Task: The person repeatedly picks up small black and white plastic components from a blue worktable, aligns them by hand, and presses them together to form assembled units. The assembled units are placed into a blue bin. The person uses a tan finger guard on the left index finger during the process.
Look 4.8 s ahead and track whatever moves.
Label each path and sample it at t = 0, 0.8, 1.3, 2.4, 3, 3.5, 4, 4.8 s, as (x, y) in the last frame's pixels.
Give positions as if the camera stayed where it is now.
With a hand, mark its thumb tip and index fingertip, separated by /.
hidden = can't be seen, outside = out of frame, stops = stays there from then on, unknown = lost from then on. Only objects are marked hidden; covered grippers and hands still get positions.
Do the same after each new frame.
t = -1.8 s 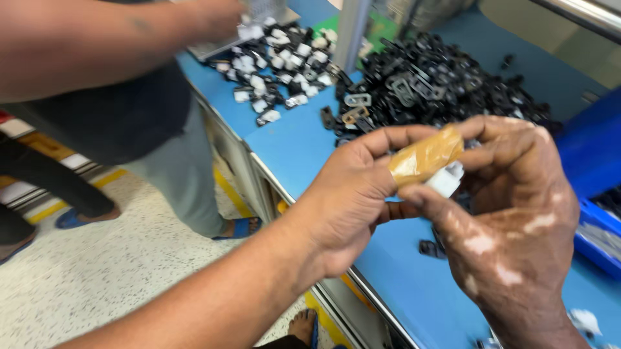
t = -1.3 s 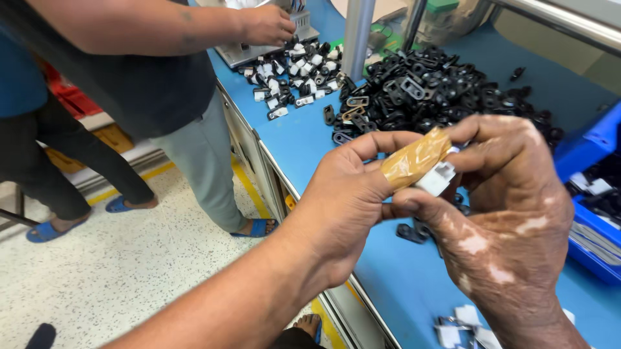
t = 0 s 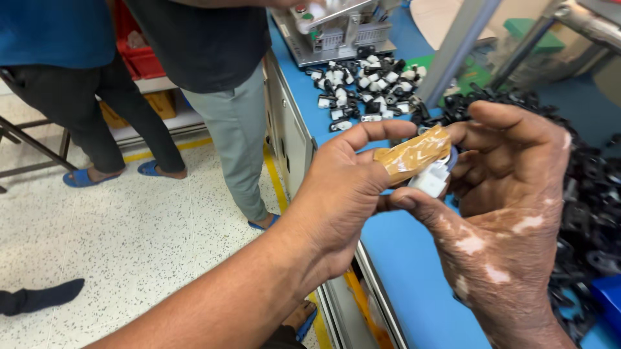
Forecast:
white switch with black rubber cover: (434, 175) outside outside hidden hidden hidden hidden hidden
left hand: (417, 156)/(413, 134) outside outside outside (600, 327)/(602, 307) outside (572, 294)/(601, 258) outside
right hand: (397, 198)/(485, 112) outside outside outside/(620, 341) outside outside outside outside

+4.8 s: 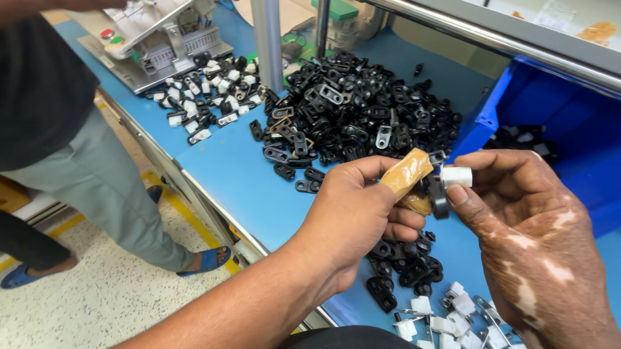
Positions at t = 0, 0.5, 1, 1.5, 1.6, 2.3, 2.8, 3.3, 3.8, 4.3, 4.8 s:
white plastic switch with metal tab: (456, 176) (496, 186) (435, 181) (488, 178) (493, 178) (534, 196) (493, 179) (385, 144) (391, 138) (381, 133) (368, 142)
black oval rubber cover: (438, 197) (474, 177) (427, 212) (465, 176) (469, 172) (496, 219) (451, 202) (344, 160) (346, 141) (347, 122) (347, 120)
left hand: (410, 174)/(424, 178) (449, 169)/(466, 189) (400, 201)/(417, 176) (465, 199)/(477, 156) (470, 195)/(481, 156) (493, 192)/(497, 177) (436, 178)/(440, 161) (323, 143)/(332, 129) (327, 139)/(329, 110) (323, 131)/(323, 100) (325, 142)/(321, 115)
right hand: (454, 190)/(464, 163) (493, 205)/(499, 172) (427, 194)/(423, 173) (492, 190)/(487, 169) (492, 199)/(497, 171) (523, 215)/(556, 192) (466, 192)/(517, 169) (356, 156)/(385, 120) (358, 146)/(369, 135) (354, 137)/(365, 114) (349, 164)/(364, 130)

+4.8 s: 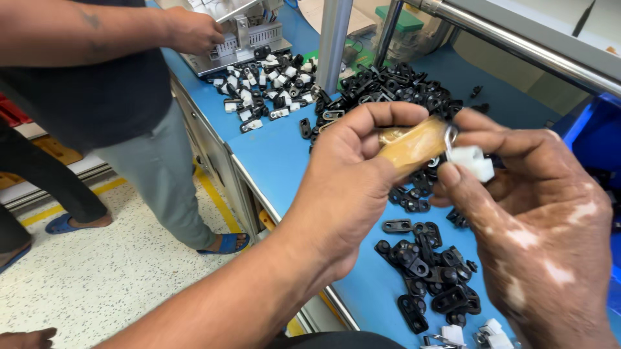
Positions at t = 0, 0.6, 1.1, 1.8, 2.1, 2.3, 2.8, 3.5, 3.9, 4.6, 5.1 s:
white plastic switch with metal tab: (471, 163) (479, 210) (604, 240) (589, 258) outside (620, 178) hidden hidden hidden hidden hidden
black oval rubber cover: (450, 138) (500, 183) outside (607, 272) outside outside hidden hidden hidden hidden hidden
white plastic switch with metal tab: hidden hidden hidden hidden hidden hidden (511, 322) outside outside outside outside
black oval rubber cover: hidden hidden hidden hidden hidden hidden (490, 235) (597, 290) outside outside outside
left hand: (423, 155)/(419, 128) (466, 178)/(473, 153) (551, 179)/(575, 171) (543, 238)/(573, 236) (494, 260)/(503, 259) (471, 260)/(473, 250) (497, 248)/(500, 234) (578, 254)/(599, 266) (607, 282)/outside outside outside
right hand: (445, 181)/(466, 151) (451, 225)/(509, 196) (556, 253)/outside (612, 296)/outside outside/(556, 302) outside (519, 323)/(511, 318) (618, 295)/outside outside outside outside

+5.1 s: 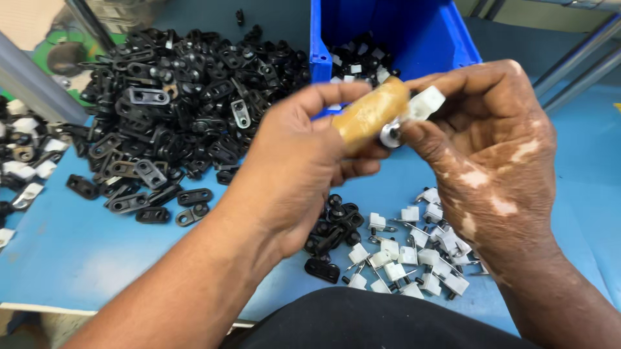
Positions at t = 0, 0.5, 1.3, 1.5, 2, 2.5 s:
white plastic switch with metal tab: (423, 105) (462, 117) (482, 138) (425, 156) (417, 161) (417, 146)
black oval rubber cover: (390, 135) (405, 122) (442, 112) (435, 119) (417, 137) hidden
left hand: (376, 116)/(374, 96) (391, 102)/(386, 65) (400, 133)/(412, 79) (404, 126)/(408, 78) (377, 140)/(391, 105) (361, 166)/(372, 122)
right hand: (405, 127)/(436, 91) (424, 136)/(430, 113) (440, 136)/(469, 114) (407, 161)/(437, 131) (389, 187)/(443, 146) (388, 179)/(422, 144)

